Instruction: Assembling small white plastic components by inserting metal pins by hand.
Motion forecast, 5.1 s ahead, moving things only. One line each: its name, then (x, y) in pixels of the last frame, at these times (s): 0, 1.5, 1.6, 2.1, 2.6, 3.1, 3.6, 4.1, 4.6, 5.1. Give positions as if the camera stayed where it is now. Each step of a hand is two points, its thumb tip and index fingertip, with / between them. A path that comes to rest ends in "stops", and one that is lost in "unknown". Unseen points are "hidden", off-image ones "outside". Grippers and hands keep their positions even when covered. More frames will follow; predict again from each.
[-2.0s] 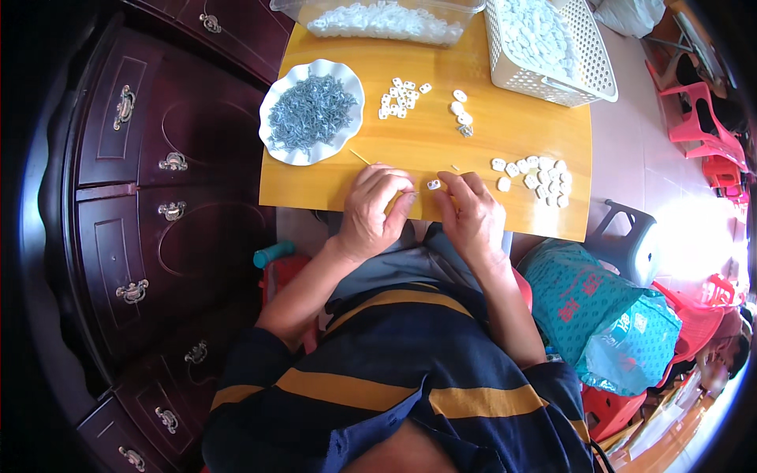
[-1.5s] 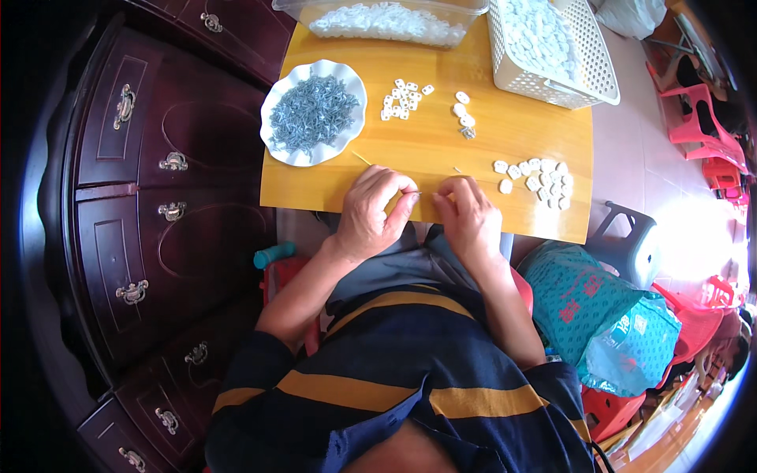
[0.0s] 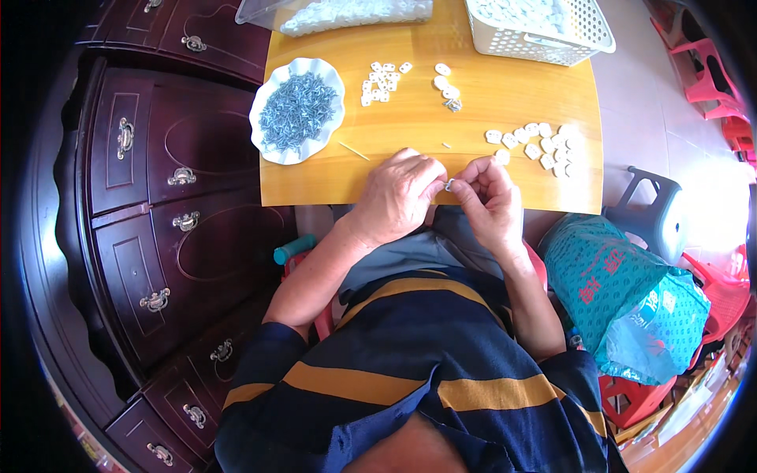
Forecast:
small white two-hole plastic insert: (450, 184) (458, 176) (457, 177) (457, 175) (462, 175) (457, 181) (464, 179) (458, 183) stops
round white plastic cap: (441, 83) (441, 83) (440, 83) (428, 92) (416, 137) (431, 172) (434, 171) (436, 177) (442, 176) (444, 176)
small metal pin: (445, 183) (454, 172) (453, 172) (454, 170) (458, 170) (451, 174) (460, 172) (453, 177) hidden hidden
left hand: (441, 183)/(438, 181) (429, 90)/(439, 73) (434, 88)/(445, 73) (429, 91)/(421, 86) (422, 140)/(422, 125) (438, 184)/(438, 161) (434, 172)/(438, 163) (435, 180)/(441, 164) stops
right hand: (454, 181)/(464, 182) (464, 175)/(475, 173) (463, 174)/(475, 173) (463, 173)/(474, 171) (468, 173)/(476, 170) (463, 179)/(471, 172) (473, 175)/(482, 171) (464, 179)/(474, 175) (460, 183)/(468, 176) (458, 184)/(466, 177)

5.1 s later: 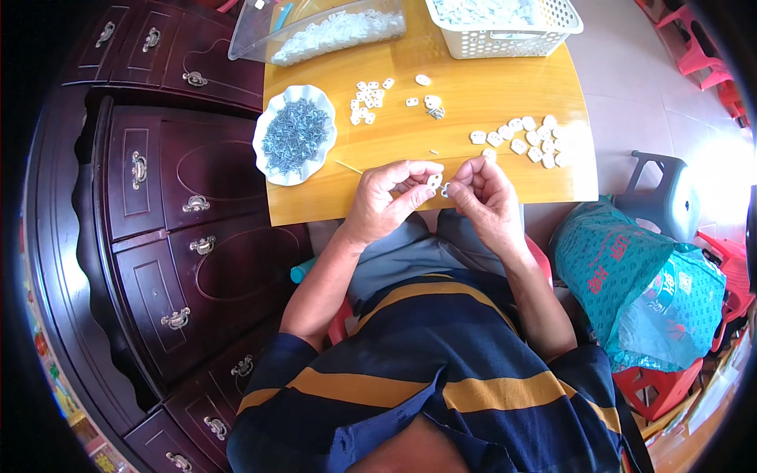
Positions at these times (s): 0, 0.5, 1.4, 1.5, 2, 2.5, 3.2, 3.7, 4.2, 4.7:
round white plastic cap: (434, 181) (433, 181) (437, 179) (438, 181) (441, 183) (439, 185) (442, 191) (449, 183) (451, 188) (451, 189)
left hand: (430, 189)/(436, 169) (430, 190)/(436, 168) (435, 188)/(438, 171) (436, 189)/(439, 172) (439, 191)/(441, 174) (436, 193)/(440, 174) (439, 195)/(447, 181) (460, 198)/(453, 154) (460, 198)/(453, 170) (459, 194)/(457, 173)
right hand: (449, 188)/(456, 180) (449, 188)/(456, 180) (453, 186)/(453, 180) (451, 188)/(452, 181) (449, 189)/(458, 182) (453, 188)/(461, 179) (451, 188)/(455, 182) (459, 177)/(465, 175) stops

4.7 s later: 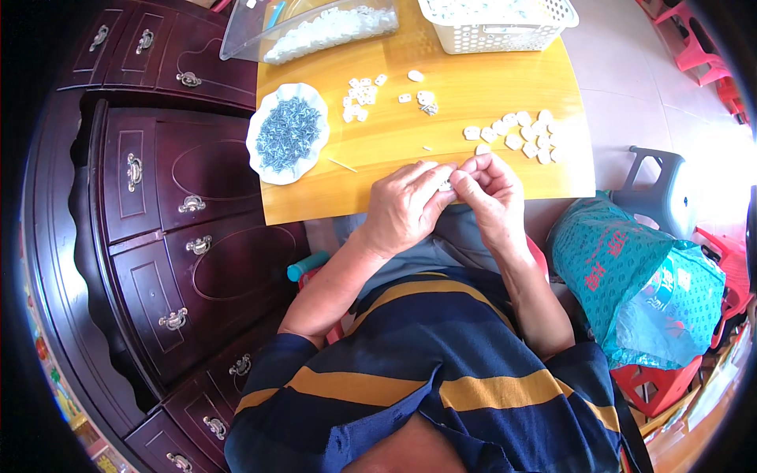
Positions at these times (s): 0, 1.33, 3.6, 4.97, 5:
small white two-hole plastic insert: (405, 98) (405, 98) (450, 178) stops
small metal pin: (427, 148) hidden (444, 173) stops
left hand: (453, 191)/(451, 169) (417, 163)/(411, 163) (438, 173)/(440, 158) (410, 79)/(412, 74) (409, 79)/(410, 75)
right hand: (456, 174)/(461, 174) (463, 103)/(466, 101) (455, 176)/(460, 174) stops

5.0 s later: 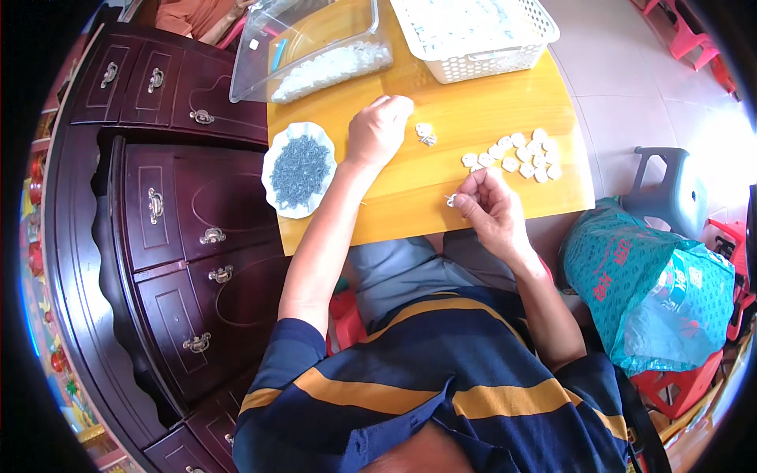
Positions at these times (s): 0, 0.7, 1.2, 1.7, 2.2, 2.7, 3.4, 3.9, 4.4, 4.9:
round white plastic cap: (409, 108) (421, 187) (438, 201) (446, 202) (453, 196) (454, 197) (454, 200) (454, 202) (459, 198) (461, 198)
left hand: (408, 111)/(409, 106) (421, 188)/(425, 175) (438, 205)/(443, 189) (446, 206)/(453, 192) (458, 213)/(462, 186) (460, 207)/(463, 183) (465, 215)/(463, 190) (465, 214)/(466, 191) (468, 208)/(467, 187) (468, 206)/(465, 192)
right hand: (456, 198)/(465, 197) (455, 201)/(463, 200) (454, 205)/(462, 201) (454, 205)/(462, 201) (462, 198)/(471, 195) (468, 193)/(474, 186) (466, 196)/(472, 192) (467, 197)/(474, 195) (472, 196)/(480, 194) (473, 197)/(483, 195)

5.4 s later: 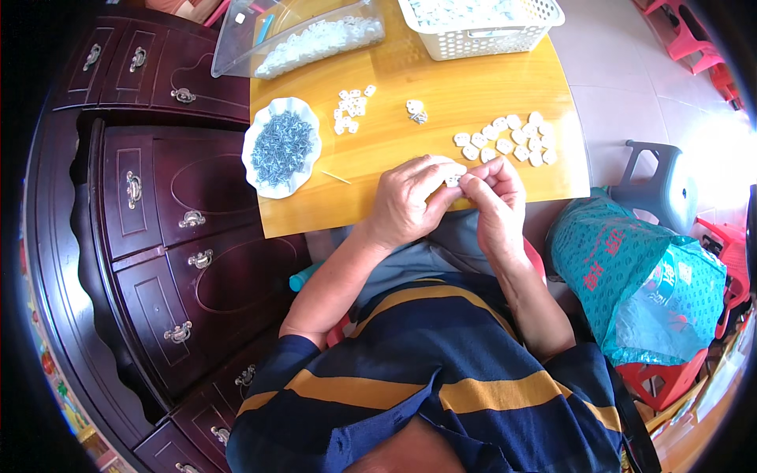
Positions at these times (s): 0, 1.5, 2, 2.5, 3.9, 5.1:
round white plastic cap: (414, 106) (414, 106) (399, 107) (390, 136) (390, 148) hidden
left hand: (460, 189)/(458, 173) (409, 116)/(407, 104) (398, 106)/(400, 108) (387, 134)/(386, 130) (390, 148)/(390, 146) (416, 105)/(414, 108)
right hand: (467, 178)/(476, 179) (498, 163)/(495, 156) (491, 167)/(491, 160) (482, 172)/(481, 165) (470, 177)/(470, 172) (470, 166)/(467, 156)

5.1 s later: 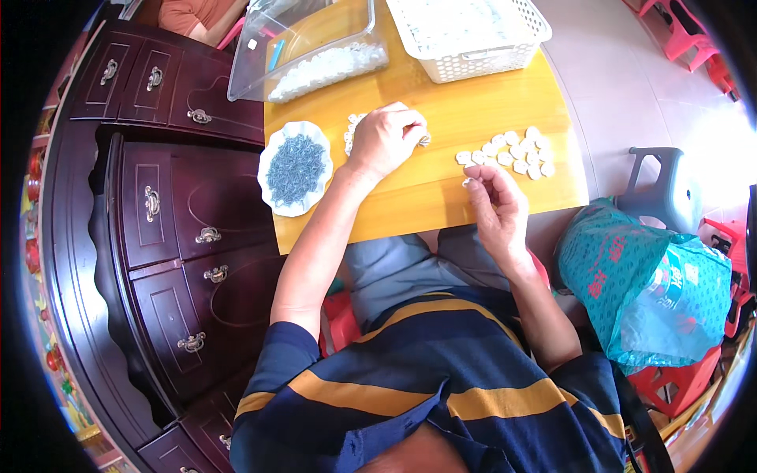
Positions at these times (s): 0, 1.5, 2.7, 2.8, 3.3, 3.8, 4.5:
small white two-hole plastic insert: (467, 182) (453, 203) (453, 196) stops
left hand: (420, 127)/(419, 130) (443, 194)/(439, 188) (439, 190)/(439, 188) (439, 189)/(439, 187) (440, 189)/(441, 188) (442, 191)/(440, 191) (444, 195)/(443, 191)
right hand: (472, 182)/(469, 173) (457, 192)/(454, 196) (458, 194)/(454, 190) (458, 192)/(456, 187) (457, 194)/(463, 187) (452, 197)/(461, 191) (453, 200)/(466, 195)

